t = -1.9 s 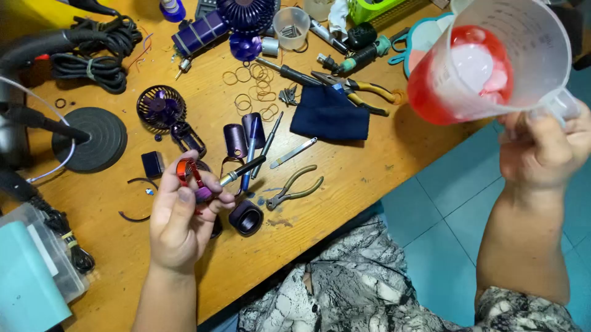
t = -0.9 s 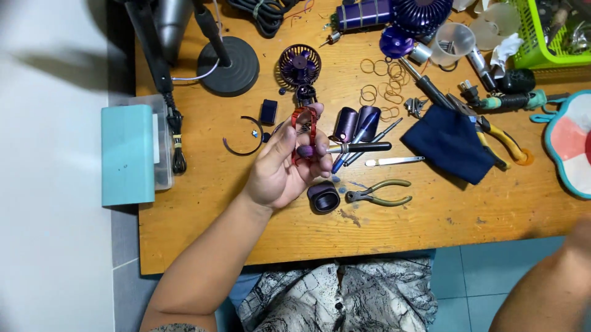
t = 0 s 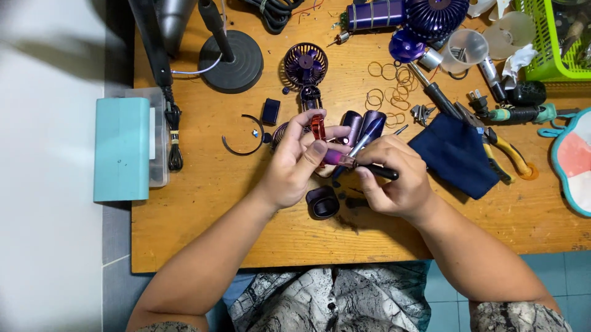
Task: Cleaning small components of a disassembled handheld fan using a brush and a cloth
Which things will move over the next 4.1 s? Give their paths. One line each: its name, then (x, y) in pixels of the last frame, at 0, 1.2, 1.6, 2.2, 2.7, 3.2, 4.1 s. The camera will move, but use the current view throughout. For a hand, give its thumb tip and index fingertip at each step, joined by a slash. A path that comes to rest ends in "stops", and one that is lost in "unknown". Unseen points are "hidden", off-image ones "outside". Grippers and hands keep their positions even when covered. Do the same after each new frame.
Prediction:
red plastic fan frame: (318, 132) (328, 140) (331, 145) (350, 166) (339, 154) (331, 148) (329, 145)
black-handled brush with purple bristles: (361, 165) (366, 171) (379, 158) (387, 158) (370, 160) (386, 153) (387, 158)
left hand: (324, 143)/(324, 115) (333, 156)/(343, 122) (341, 164)/(344, 121) (353, 184)/(359, 141) (347, 175)/(348, 132) (341, 166)/(340, 122) (339, 164)/(337, 121)
right hand: (359, 169)/(358, 161) (364, 169)/(362, 168) (383, 157)/(378, 156) (387, 156)/(382, 156) (379, 158)/(367, 153) (384, 155)/(376, 149) (385, 159)/(377, 154)

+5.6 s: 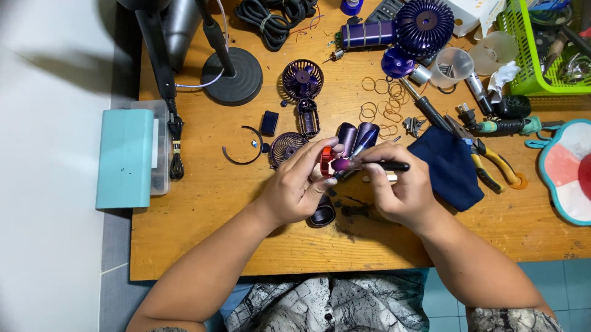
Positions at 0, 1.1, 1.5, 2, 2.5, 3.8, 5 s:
red plastic fan frame: (326, 161) (330, 166) (331, 166) (335, 178) (334, 176) (325, 156) (331, 166)
black-handled brush with purple bristles: (370, 165) (370, 173) (369, 173) (380, 166) (381, 169) (379, 173) (369, 178)
left hand: (335, 180)/(334, 140) (340, 185)/(339, 144) (338, 184)/(338, 142) (342, 194)/(347, 156) (343, 191)/(347, 154) (326, 165)/(336, 138) (339, 173)/(344, 151)
right hand: (368, 167)/(365, 162) (373, 169)/(365, 167) (365, 170)/(361, 168) (379, 161)/(370, 162) (378, 164)/(374, 165) (366, 174)/(368, 170) (360, 179)/(360, 173)

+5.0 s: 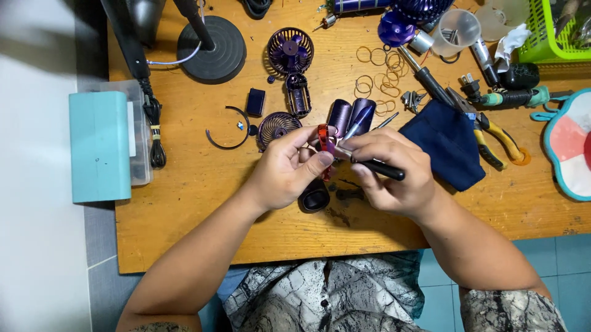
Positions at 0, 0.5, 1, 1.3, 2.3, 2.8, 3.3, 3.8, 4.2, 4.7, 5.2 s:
red plastic fan frame: (324, 148) (326, 148) (328, 150) (326, 149) (323, 153) (321, 141) (317, 137) (322, 146) (324, 156) stops
black-handled brush with purple bristles: (365, 161) (375, 159) (372, 153) (374, 151) (374, 153) (366, 170) (367, 164) (364, 167) (366, 159) (362, 172) (374, 160)
left hand: (333, 155)/(338, 130) (333, 158)/(338, 134) (333, 160)/(337, 135) (333, 158)/(337, 133) (322, 149)/(335, 132) (325, 154)/(331, 121) (322, 151)/(326, 116) (323, 151)/(329, 121) (328, 150)/(341, 133) (331, 156)/(342, 135) (330, 158)/(339, 134)
right hand: (355, 163)/(355, 155) (362, 162)/(363, 153) (357, 160)/(357, 151) (361, 160)/(362, 150) (361, 165)/(360, 152) (354, 173)/(351, 164) (360, 169)/(357, 161) (359, 167)/(355, 157) (357, 167)/(354, 155) (353, 175)/(349, 162) (360, 170)/(359, 156)

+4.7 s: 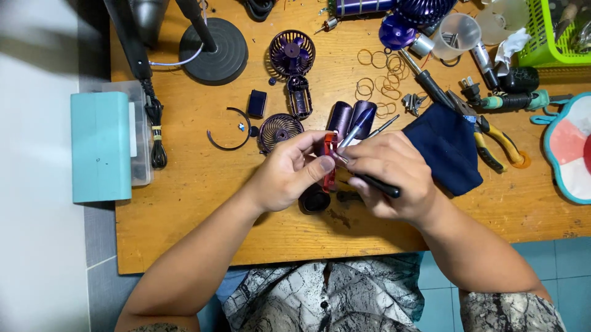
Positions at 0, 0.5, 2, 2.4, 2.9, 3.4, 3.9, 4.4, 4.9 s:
red plastic fan frame: (330, 160) (328, 157) (329, 153) (326, 153) (325, 152) (327, 161) (326, 159) (332, 152) (331, 146)
black-handled brush with purple bristles: (364, 173) (376, 161) (364, 169) (376, 172) (367, 171) (366, 167) (375, 162) (379, 155) (380, 155)
left hand: (332, 157)/(343, 135) (331, 159)/(341, 135) (330, 156)/(339, 133) (328, 155)/(337, 134) (326, 151)/(338, 132) (331, 158)/(344, 144) (327, 155)/(341, 141) (335, 168)/(341, 130) (337, 169)/(342, 129)
right hand: (355, 176)/(351, 163) (362, 171)/(361, 157) (357, 174)/(352, 163) (363, 179)/(360, 168) (358, 174)/(356, 165) (357, 172)/(356, 162) (361, 170)/(361, 159) (374, 157)/(370, 148) (378, 152)/(368, 149)

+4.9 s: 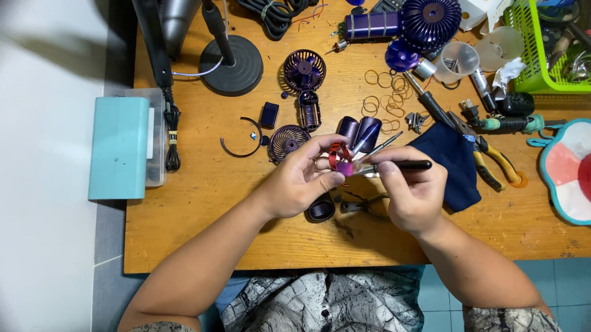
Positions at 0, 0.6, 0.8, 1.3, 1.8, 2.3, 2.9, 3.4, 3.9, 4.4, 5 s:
red plastic fan frame: (339, 157) (335, 156) (337, 162) (337, 167) (336, 164) (332, 164) (336, 161) (335, 164) (334, 167) (329, 162) (326, 156)
black-handled brush with purple bristles: (384, 167) (380, 163) (379, 155) (388, 162) (382, 167) (392, 159) (396, 165) (390, 172) (398, 164) (388, 165) (390, 166)
left hand: (343, 179)/(349, 142) (342, 174)/(341, 138) (343, 175)/(342, 143) (341, 172)/(348, 153) (339, 175)/(344, 149) (342, 177)/(339, 146) (339, 174)/(344, 149) (343, 180)/(342, 150) (344, 183)/(345, 149) (340, 178)/(338, 143) (334, 175)/(329, 135)
right hand: (383, 163)/(373, 161) (390, 156)/(375, 151) (391, 153)/(374, 148) (385, 157)/(376, 157) (376, 161)/(371, 160) (387, 157)/(380, 153) (392, 163)/(382, 164) (396, 170)/(381, 163) (390, 161)/(384, 161) (381, 164)/(376, 162) (380, 171)/(376, 158)

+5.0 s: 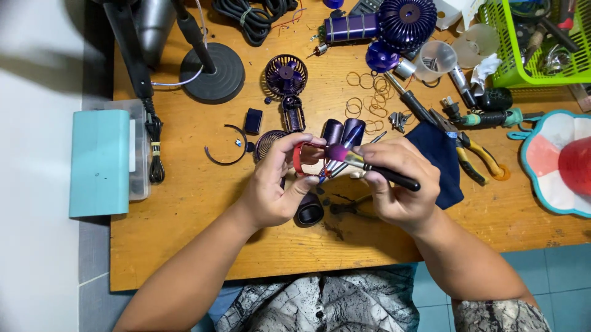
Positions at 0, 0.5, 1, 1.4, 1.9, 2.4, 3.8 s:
red plastic fan frame: (310, 160) (308, 153) (329, 171) (323, 167) (316, 165) (314, 166) (305, 155)
black-handled brush with purple bristles: (373, 167) (373, 168) (398, 165) (387, 163) (382, 180) (375, 176) (368, 170)
left hand: (319, 179)/(312, 139) (310, 161)/(303, 139) (324, 178)/(326, 150) (319, 170)/(327, 164) (305, 164)/(317, 163) (305, 162)/(316, 159) (294, 148)/(306, 150)
right hand: (363, 173)/(359, 160) (367, 163)/(362, 160) (393, 172)/(386, 157) (395, 159)/(384, 154) (378, 179)/(372, 174) (376, 181)/(369, 172) (358, 178)/(356, 163)

